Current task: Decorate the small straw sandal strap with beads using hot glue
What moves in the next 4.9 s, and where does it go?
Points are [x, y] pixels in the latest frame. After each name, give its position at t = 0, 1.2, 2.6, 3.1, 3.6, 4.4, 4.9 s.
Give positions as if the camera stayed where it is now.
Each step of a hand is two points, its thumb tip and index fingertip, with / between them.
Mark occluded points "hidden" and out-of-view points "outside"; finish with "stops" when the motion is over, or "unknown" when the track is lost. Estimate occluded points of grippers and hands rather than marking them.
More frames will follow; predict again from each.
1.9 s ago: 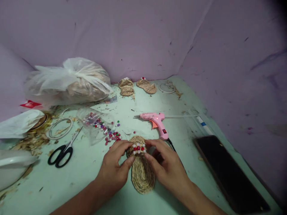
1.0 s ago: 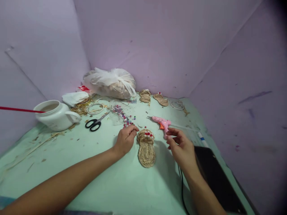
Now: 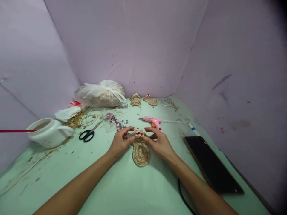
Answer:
small white bead: hidden hidden hidden [135, 120] [135, 120] [136, 121] [130, 125]
left hand: [136, 138]/[135, 130] [117, 124]/[118, 124] [127, 131]/[127, 136] [136, 119]/[134, 123] [137, 118]/[133, 124] [138, 118]/[134, 124] [132, 124]/[130, 128]
right hand: [145, 137]/[144, 130] [148, 144]/[145, 132] [155, 132]/[154, 127] [147, 127]/[144, 126] [138, 123]/[135, 124] [140, 122]/[137, 123] [158, 127]/[159, 129]

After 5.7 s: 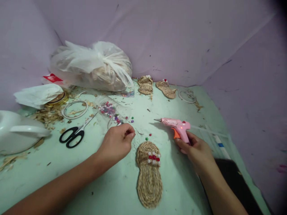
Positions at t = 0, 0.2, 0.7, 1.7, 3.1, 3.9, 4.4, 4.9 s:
pink hot glue gun: [179, 127] [174, 127] [176, 128] [176, 128] [175, 122] [163, 118] [163, 118] [169, 118]
left hand: [133, 135]/[134, 139] [129, 134]/[130, 136] [146, 151]/[152, 157] [143, 145]/[152, 146] [127, 148]/[131, 149] [126, 125]/[129, 127] [123, 117]/[126, 119] [123, 130]/[123, 135]
right hand: [177, 139]/[178, 135] [176, 149]/[179, 134] [153, 162]/[152, 140] [156, 168]/[160, 140] [176, 134]/[178, 129] [165, 127]/[167, 122] [164, 128]/[167, 123] [170, 128]/[173, 123]

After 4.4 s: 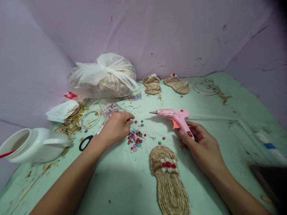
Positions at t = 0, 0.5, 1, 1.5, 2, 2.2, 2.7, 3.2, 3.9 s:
straw sandal with red and white beaded strap: [169, 180] [169, 180] [169, 180] [169, 180] [169, 180] [169, 183] [177, 166] [171, 156] [172, 157]
pink hot glue gun: [177, 117] [184, 116] [183, 117] [181, 120] stops
left hand: [131, 122]/[135, 123] [133, 135]/[134, 140] [140, 134]/[140, 138] [149, 134]/[145, 134] [151, 143]/[150, 144] [154, 145]/[156, 149] [154, 141]/[156, 152] [151, 133]/[163, 148] [145, 182]/[156, 185]
right hand: [179, 129]/[182, 122] [186, 129]/[189, 122] [185, 129]/[188, 122] [199, 131]/[196, 124] [190, 152]/[187, 147] [180, 189]/[192, 191] [186, 167]/[185, 164] [203, 175]/[180, 164] [182, 156]/[184, 148]

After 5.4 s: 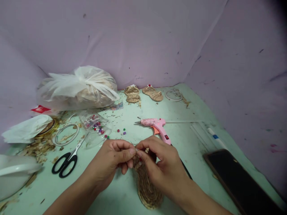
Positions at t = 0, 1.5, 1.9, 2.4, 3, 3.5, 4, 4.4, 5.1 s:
straw sandal with red and white beaded strap: [146, 181] [146, 181] [146, 181] [146, 181] [146, 181] [146, 181] [146, 181] [146, 181] [144, 167]
pink hot glue gun: [156, 125] [178, 138] [175, 143] [186, 146] [179, 153] [179, 153] [178, 153] [176, 137] [164, 128]
small white bead: [136, 150] [129, 144] [129, 141] [129, 142] [128, 142] [128, 142] [128, 142] [129, 143] [132, 151]
left hand: [139, 150]/[136, 156] [132, 144]/[129, 147] [131, 140]/[127, 148] [131, 144]/[128, 146] [130, 142]/[128, 145] [130, 142]/[128, 146] [131, 143]/[128, 146] [131, 144]/[129, 147] [137, 152]/[133, 156]
right hand: [141, 152]/[135, 155] [181, 152]/[177, 156] [177, 158]/[171, 155] [188, 161]/[178, 155] [185, 168]/[174, 151] [183, 167]/[173, 149] [183, 167]/[174, 154] [179, 152]/[176, 151] unknown

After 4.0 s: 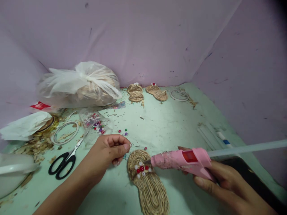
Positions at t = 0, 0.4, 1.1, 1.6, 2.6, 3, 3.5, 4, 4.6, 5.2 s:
straw sandal with red and white beaded strap: [147, 182] [147, 182] [146, 171] [145, 164] [146, 160] [146, 160] [146, 159] [146, 158] [145, 174] [150, 184]
pink hot glue gun: [187, 160] [183, 141] [168, 129] stops
small white bead: [130, 145] [131, 147] [134, 155] [134, 165] [135, 168] [135, 167] [137, 167] [138, 167] hidden hidden
left hand: [133, 146]/[130, 149] [133, 147]/[131, 150] [139, 157]/[135, 161] [132, 163]/[134, 171] [131, 164]/[135, 173] [128, 163]/[130, 169] [132, 166]/[134, 175] [132, 163]/[134, 169] [126, 150]/[132, 153] [122, 157]/[129, 155]
right hand: [192, 177]/[182, 161] [187, 158]/[183, 156] unknown

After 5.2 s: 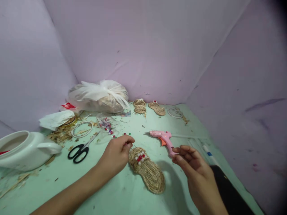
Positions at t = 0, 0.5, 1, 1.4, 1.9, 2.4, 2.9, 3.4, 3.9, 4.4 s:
straw sandal with red and white beaded strap: [147, 170] [147, 170] [147, 170] [144, 175] [145, 175] [145, 175] [145, 175] [145, 175] [146, 181] [145, 181]
left hand: [129, 146]/[134, 147] [123, 158]/[126, 155] [125, 158]/[127, 156] [126, 167]/[130, 158] [126, 166]/[131, 161] [126, 166]/[131, 162] [126, 165]/[130, 163] [129, 159]/[130, 157] [137, 171]/[136, 156] [138, 171]/[137, 158]
right hand: [176, 154]/[180, 150] [162, 162]/[167, 155] [156, 168]/[157, 161] [154, 171]/[154, 163] [155, 170]/[154, 164] [154, 170]/[153, 165] [156, 171]/[155, 166] [162, 160]/[162, 158] [148, 155]/[145, 145] [144, 157]/[143, 148]

